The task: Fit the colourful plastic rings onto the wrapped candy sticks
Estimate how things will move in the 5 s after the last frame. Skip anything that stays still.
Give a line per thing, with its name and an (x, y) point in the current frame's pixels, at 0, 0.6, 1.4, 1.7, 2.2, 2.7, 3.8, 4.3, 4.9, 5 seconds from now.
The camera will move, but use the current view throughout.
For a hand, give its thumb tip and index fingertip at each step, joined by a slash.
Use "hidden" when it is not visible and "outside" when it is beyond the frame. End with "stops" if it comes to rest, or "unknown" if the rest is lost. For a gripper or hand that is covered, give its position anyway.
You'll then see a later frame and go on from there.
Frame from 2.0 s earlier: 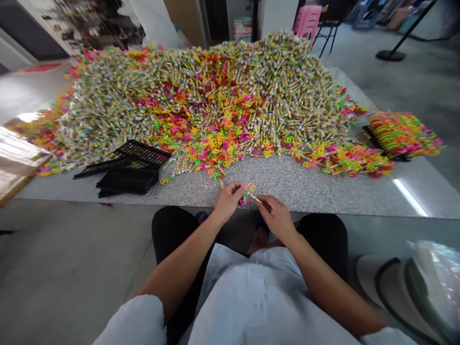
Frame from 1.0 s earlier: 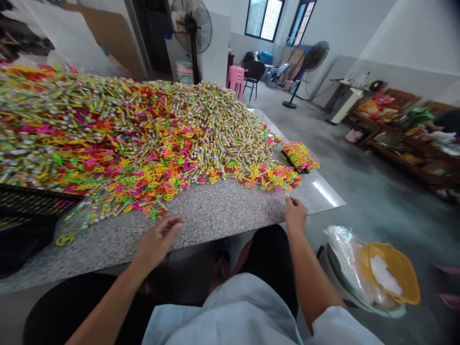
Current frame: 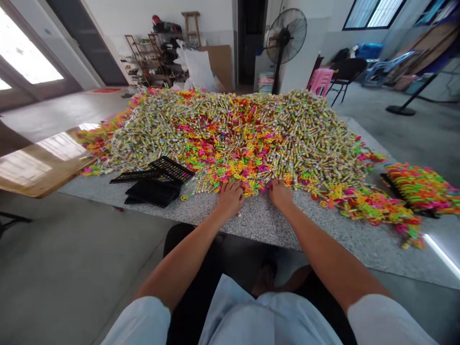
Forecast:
wrapped candy stick: hidden (282, 208) (282, 219) (267, 221) (271, 224) (269, 223) (274, 225) stops
bunch of yellow and pink plastic rings: hidden hidden (239, 189) (258, 204) (264, 213) (266, 212) (267, 217) (267, 220) stops
left hand: (244, 198)/(245, 190) (252, 198)/(252, 190) (249, 187)/(246, 187) (258, 196)/(256, 197) (261, 204)/(258, 208) (262, 207)/(259, 209) (266, 213)/(262, 217) (266, 214)/(262, 219) (272, 223)/(270, 229) (271, 224)/(268, 232)
right hand: (272, 189)/(273, 184) (283, 212)/(283, 209) (282, 224)/(282, 222) (271, 227)/(269, 223) (273, 226)/(271, 224) (272, 225)/(269, 225) (276, 228)/(273, 220) (274, 232)/(272, 224) stops

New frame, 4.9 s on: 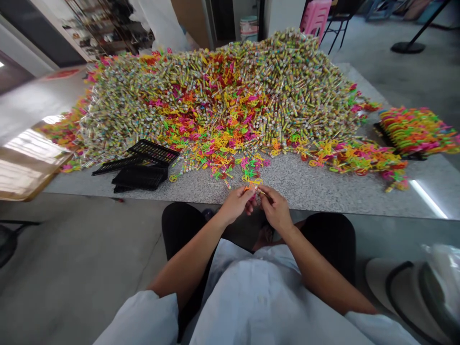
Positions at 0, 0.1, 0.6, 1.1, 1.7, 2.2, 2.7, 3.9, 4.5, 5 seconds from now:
wrapped candy stick: hidden hidden hidden hidden hidden (250, 160) (251, 185) (252, 188) (257, 193) (264, 193)
bunch of green, yellow and pink plastic rings: hidden hidden hidden hidden (228, 174) (222, 179) (234, 184) (244, 186) (250, 192) (253, 196)
left hand: (256, 189)/(256, 195) (255, 190)/(255, 197) (261, 188)/(261, 196) (251, 177)/(244, 175) (234, 179)/(230, 176) (224, 178)/(225, 178) (237, 179)/(233, 178) (248, 188)/(247, 186) (251, 192)/(247, 198) (253, 193)/(250, 201)
right hand: (262, 196)/(257, 187) (262, 197)/(256, 187) (265, 194)/(260, 187) (285, 168)/(287, 162) (246, 156)/(249, 154) (245, 161)/(247, 159) (249, 186)/(251, 183) (253, 186)/(252, 187) (258, 191)/(258, 191) (259, 196)/(255, 195)

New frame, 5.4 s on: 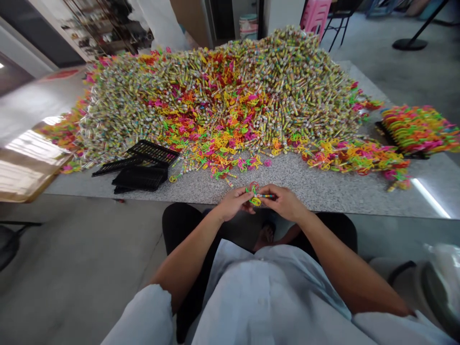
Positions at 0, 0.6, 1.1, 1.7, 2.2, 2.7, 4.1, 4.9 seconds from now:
left hand: (254, 194)/(254, 197) (254, 190)/(257, 194) (257, 192)/(259, 197) (250, 166)/(248, 159) (232, 159)/(231, 160) unknown
right hand: (261, 199)/(257, 194) (258, 204)/(256, 199) (257, 205)/(258, 200) (302, 155)/(302, 150) (248, 154)/(252, 153) (262, 172)/(265, 171) (263, 171)/(264, 173) (259, 179)/(260, 176)

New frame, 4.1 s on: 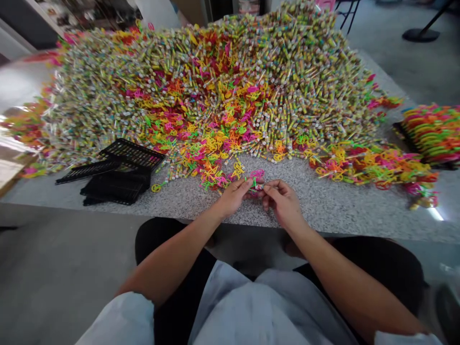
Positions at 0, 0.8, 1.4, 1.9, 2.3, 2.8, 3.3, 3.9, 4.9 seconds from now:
wrapped candy stick: (262, 187) (263, 192) (262, 198) (265, 197) (338, 152) hidden hidden hidden hidden
bunch of green and pink plastic rings: (255, 185) (253, 195) (254, 200) (256, 199) (326, 153) hidden hidden hidden hidden
bunch of pink and yellow plastic rings: hidden hidden hidden hidden hidden hidden (273, 178) (239, 160) (241, 194)
left hand: (253, 180)/(263, 180) (255, 185)/(257, 185) (256, 188)/(251, 197) (259, 191)/(251, 203) (234, 166)/(232, 166) (249, 165)/(254, 152) (234, 170)/(241, 167) (234, 179)/(233, 167) (249, 177)/(250, 176)
right hand: (266, 186)/(267, 188) (260, 194)/(261, 190) (259, 202)/(257, 197) (262, 200)/(259, 195) (330, 157)/(336, 154) (254, 181)/(251, 179) (273, 170)/(274, 173) (237, 160)/(236, 161) (248, 181)/(249, 176)

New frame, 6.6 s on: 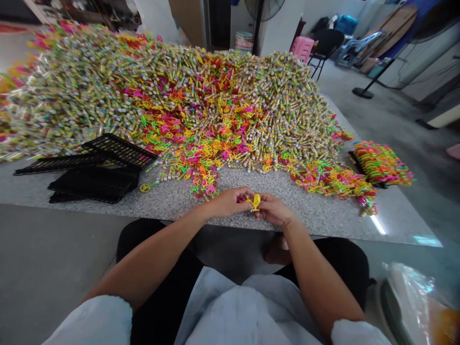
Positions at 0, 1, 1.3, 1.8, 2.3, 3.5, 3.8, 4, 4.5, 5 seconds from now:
wrapped candy stick: (254, 206) (257, 197) (257, 197) (258, 197) (260, 196) (255, 205) (256, 206) (256, 206) (306, 181) hidden
bunch of pink and yellow plastic rings: (252, 200) (242, 196) (244, 197) (249, 198) (250, 200) (246, 204) (248, 205) (248, 205) (295, 177) hidden
left hand: (253, 206)/(256, 202) (247, 200)/(246, 200) (249, 200)/(249, 198) (250, 201)/(247, 207) (253, 197)/(251, 200) (253, 193)/(245, 205) (253, 195)/(247, 207) (254, 195)/(247, 207) (213, 174)/(213, 169) (215, 191)/(218, 182)
right hand: (256, 205)/(252, 202) (257, 200)/(256, 196) (257, 201)/(254, 196) (258, 199)/(256, 197) (260, 196)/(258, 196) (253, 208)/(251, 203) (253, 208)/(252, 204) (253, 208)/(252, 205) (301, 178)/(305, 179) (206, 208)/(209, 203)

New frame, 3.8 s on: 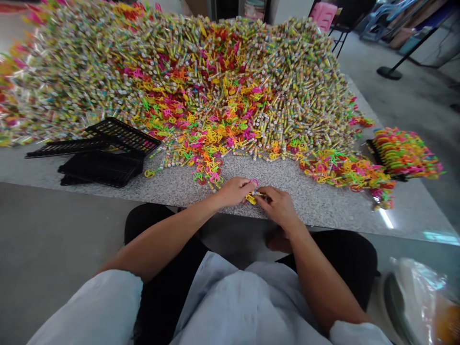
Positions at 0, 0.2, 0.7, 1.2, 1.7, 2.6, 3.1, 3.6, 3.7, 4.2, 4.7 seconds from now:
wrapped candy stick: (260, 195) (261, 195) (315, 170) hidden hidden hidden hidden hidden hidden hidden hidden
bunch of pink and yellow plastic rings: (252, 194) (252, 194) (304, 166) hidden hidden hidden hidden hidden hidden hidden hidden
wrapped candy stick: hidden hidden hidden (211, 189) (246, 181) (245, 181) (246, 173) (253, 178) stops
bunch of yellow, pink and green plastic rings: hidden hidden hidden hidden hidden hidden (234, 172) (245, 173) (246, 174) (244, 175) (242, 176)
left hand: (258, 183)/(251, 195) (259, 184)/(251, 195) (216, 160)/(216, 155) (219, 178)/(222, 170) (218, 171)/(213, 152) (216, 171)/(216, 166) (243, 181)/(241, 168) (248, 176)/(247, 177) (249, 177)/(247, 178) (247, 175)/(243, 179) (247, 169)/(242, 176)
right hand: (257, 197)/(256, 193) (257, 197)/(256, 194) (311, 167)/(314, 168) (209, 195)/(212, 190) (244, 184)/(247, 183) (243, 180)/(245, 179) (247, 175)/(249, 170) (253, 176)/(253, 173) (253, 177)/(253, 174) (255, 177)/(253, 173) (251, 178)/(247, 175)

